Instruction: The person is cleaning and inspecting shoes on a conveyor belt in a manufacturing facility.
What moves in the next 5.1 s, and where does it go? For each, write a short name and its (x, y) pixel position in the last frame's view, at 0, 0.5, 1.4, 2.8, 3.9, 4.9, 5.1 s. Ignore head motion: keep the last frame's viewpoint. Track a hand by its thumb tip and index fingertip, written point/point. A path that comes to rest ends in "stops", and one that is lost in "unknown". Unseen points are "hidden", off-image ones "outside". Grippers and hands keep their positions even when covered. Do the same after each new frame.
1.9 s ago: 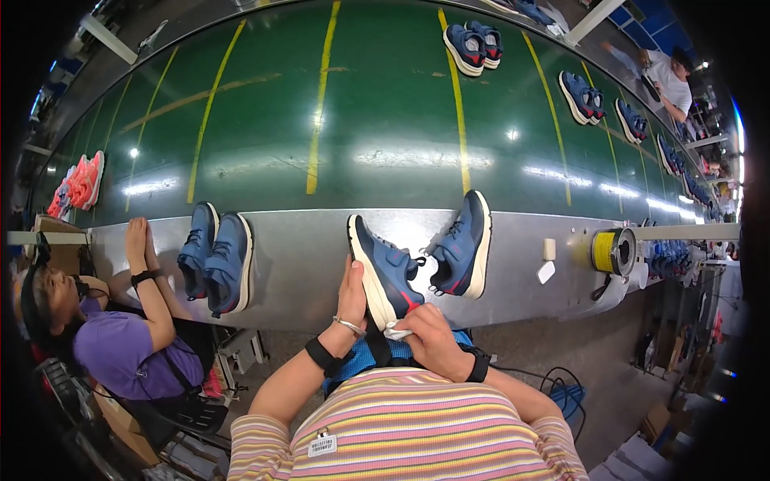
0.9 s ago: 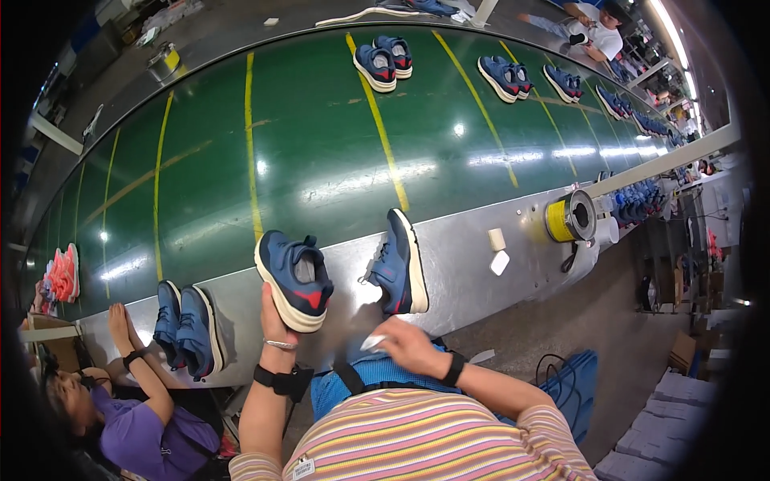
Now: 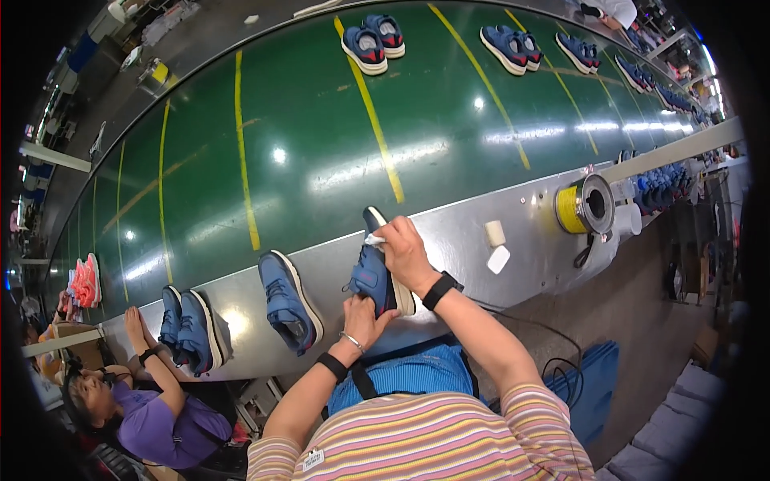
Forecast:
blue sneaker with cream sole: (289, 301) (289, 301) (289, 301) (291, 148) (319, 63) stops
blue sneaker with cream sole: (378, 267) (375, 235) (341, 276) (331, 144) (348, 58) stops
blue sneaker with cream sole: (172, 320) (172, 320) (172, 320) (172, 320) (175, 319) (310, 284) (316, 293)
blue sneaker with cream sole: (200, 332) (200, 332) (200, 332) (200, 332) (205, 321) (355, 279) (364, 278)
crumpled white cloth: (374, 239) (464, 307) (422, 270) (405, 271) stops
left hand: (396, 313)/(375, 307) (363, 231)/(371, 239) (355, 324)/(341, 308) (282, 140)/(291, 151) (218, 360)/(197, 354) (316, 316)/(293, 298) (309, 316)/(311, 301)
right hand: (388, 240)/(382, 235) (453, 302)/(454, 291) (434, 274)/(429, 254) (339, 136)/(353, 130) (282, 291)/(272, 280) (377, 302)/(372, 266) (384, 301)/(375, 288)

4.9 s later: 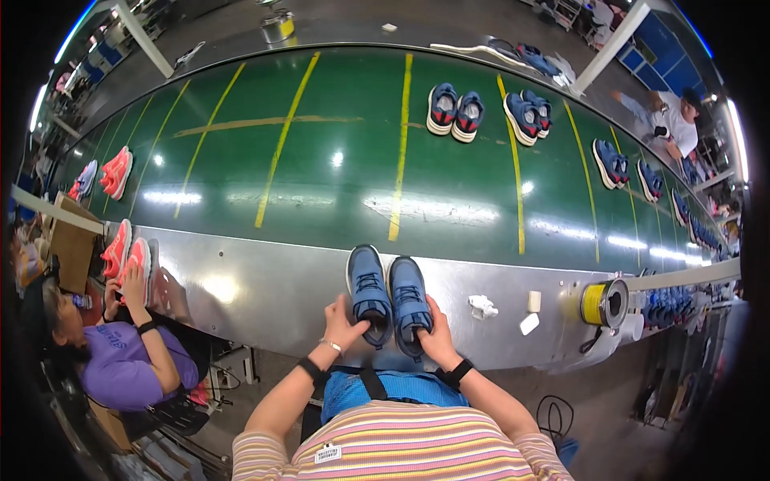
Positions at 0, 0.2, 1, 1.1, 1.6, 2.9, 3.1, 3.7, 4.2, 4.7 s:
blue sneaker with cream sole: (368, 292) (368, 302) (365, 299) (366, 300) (367, 297) (367, 297) (355, 302) (347, 294) (347, 305) (323, 279)
blue sneaker with cream sole: (409, 303) (420, 304) (417, 305) (409, 306) (424, 302) (422, 309) (419, 307) (407, 294) (395, 303) (401, 282)
crumpled white cloth: (482, 307) (482, 307) (482, 307) (482, 307) (482, 307) (483, 288) (468, 287) stops
left hand: (362, 322)/(345, 298) (354, 320)/(359, 308) (353, 307)/(361, 302) (354, 317)/(353, 306) (408, 359)/(428, 330) (374, 357)/(379, 324) (336, 329)/(326, 303) (339, 333)/(319, 287) (325, 297)/(328, 288) (293, 259)/(316, 274)
right hand: (421, 329)/(429, 297) (431, 329)/(426, 316) (422, 327)/(418, 312) (417, 329)/(415, 316) (477, 317)/(482, 302) (476, 314)/(480, 289) (425, 332)/(435, 305) (421, 333)/(431, 299) (411, 313)/(413, 298) (435, 273)/(421, 272)

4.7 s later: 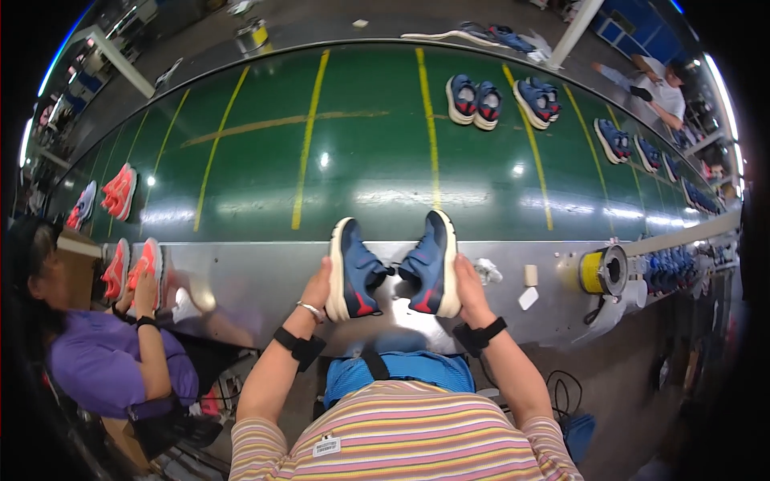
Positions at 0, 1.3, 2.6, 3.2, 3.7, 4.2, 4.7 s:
blue sneaker with cream sole: (354, 271) (356, 260) (334, 272) stops
blue sneaker with cream sole: (432, 267) (423, 259) (379, 266) (381, 264) (381, 266) (386, 260) (400, 263)
crumpled white cloth: (487, 271) (487, 271) (426, 257) (390, 209) (379, 213) (411, 322) (473, 313)
left hand: (323, 255)/(345, 267) (406, 312)/(395, 304) (378, 321)/(372, 316) (387, 322)/(378, 317) (393, 318)/(383, 309) (396, 315)/(389, 303) (376, 328)/(361, 290)
right hand: (459, 255)/(445, 256) (457, 280)/(460, 269) (402, 283)/(401, 277) (380, 227)/(378, 224) (376, 232)/(373, 228) (407, 331)/(402, 325) (460, 319)/(458, 311)

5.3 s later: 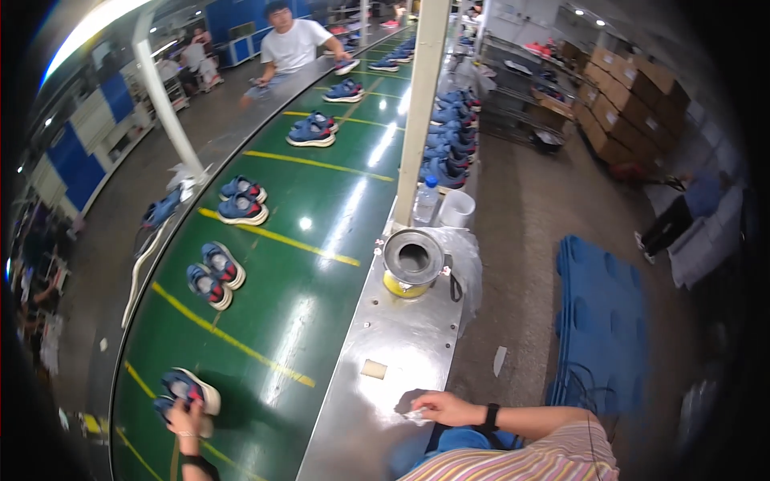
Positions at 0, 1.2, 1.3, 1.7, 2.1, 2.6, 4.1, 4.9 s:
blue sneaker with cream sole: (176, 415) (189, 321) stops
blue sneaker with cream sole: (192, 390) (194, 294) stops
blue sneaker with cream sole: (443, 176) (434, 183) (436, 184) (464, 154) (422, 372) (344, 448) (333, 446) (327, 452)
blue sneaker with cream sole: (445, 162) (439, 160) (439, 160) (473, 125) (391, 313) (325, 396) (362, 400) (362, 400)
crumpled white cloth: (416, 415) (429, 327) stops
left hand: (198, 402)/(186, 401) (388, 477)/(370, 472) (396, 472)/(377, 468) (416, 419)/(401, 410) (371, 402)/(352, 385) (324, 470)/(328, 445) (350, 471)/(342, 467) (354, 469)/(345, 467)
right hand: (421, 415)/(413, 409) (451, 183)/(451, 178) (452, 183)/(451, 180) (495, 162)/(497, 157) (460, 325)/(449, 316) (383, 406)/(372, 399) (376, 461)/(360, 457) (351, 457)/(348, 444)

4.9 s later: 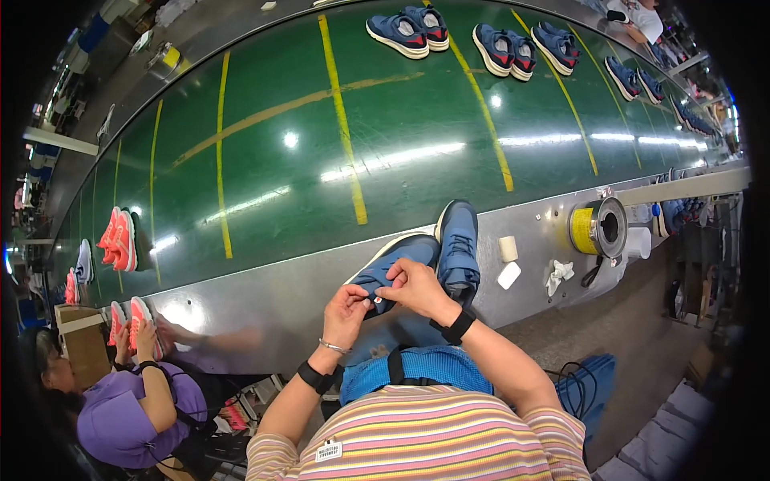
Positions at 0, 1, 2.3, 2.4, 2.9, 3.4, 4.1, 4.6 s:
blue sneaker with cream sole: (392, 267) (381, 283) (378, 285) (376, 285) (374, 287) stops
white sponge pad: (509, 275) (504, 290) (371, 304) (379, 315) (364, 314) (361, 308) (362, 316) (351, 312)
left hand: (367, 301)/(364, 292) (349, 309)/(347, 310) (370, 319)/(365, 316) (370, 319)/(365, 314) (370, 322)/(364, 318) (368, 322)/(363, 318) stops
right hand: (382, 290)/(394, 278) (488, 292)/(492, 286) (374, 310)/(386, 307) (378, 315)/(390, 311) (372, 320)/(383, 314) (367, 313)/(375, 307) (366, 318)/(377, 314) (358, 316)/(368, 312)

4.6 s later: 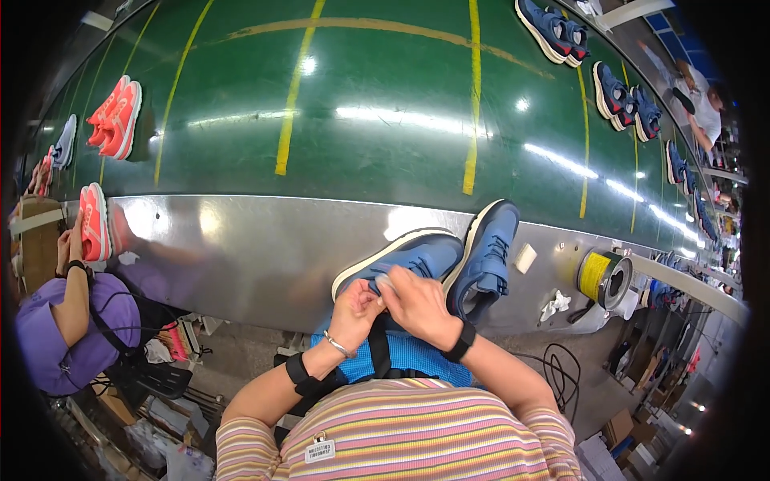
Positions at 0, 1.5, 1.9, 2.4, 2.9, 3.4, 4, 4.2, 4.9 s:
white sponge pad: (385, 284) (398, 292) (433, 291) (416, 293) (401, 298) (397, 284) (400, 284) (399, 298) (399, 281)
right hand: (386, 288)/(398, 287) (395, 296)/(406, 297) (426, 285)/(424, 289) (407, 293)/(412, 268) (391, 298)/(405, 296) (390, 289)/(403, 288) (389, 289)/(402, 290) (390, 301)/(401, 299) (390, 280)/(396, 282)

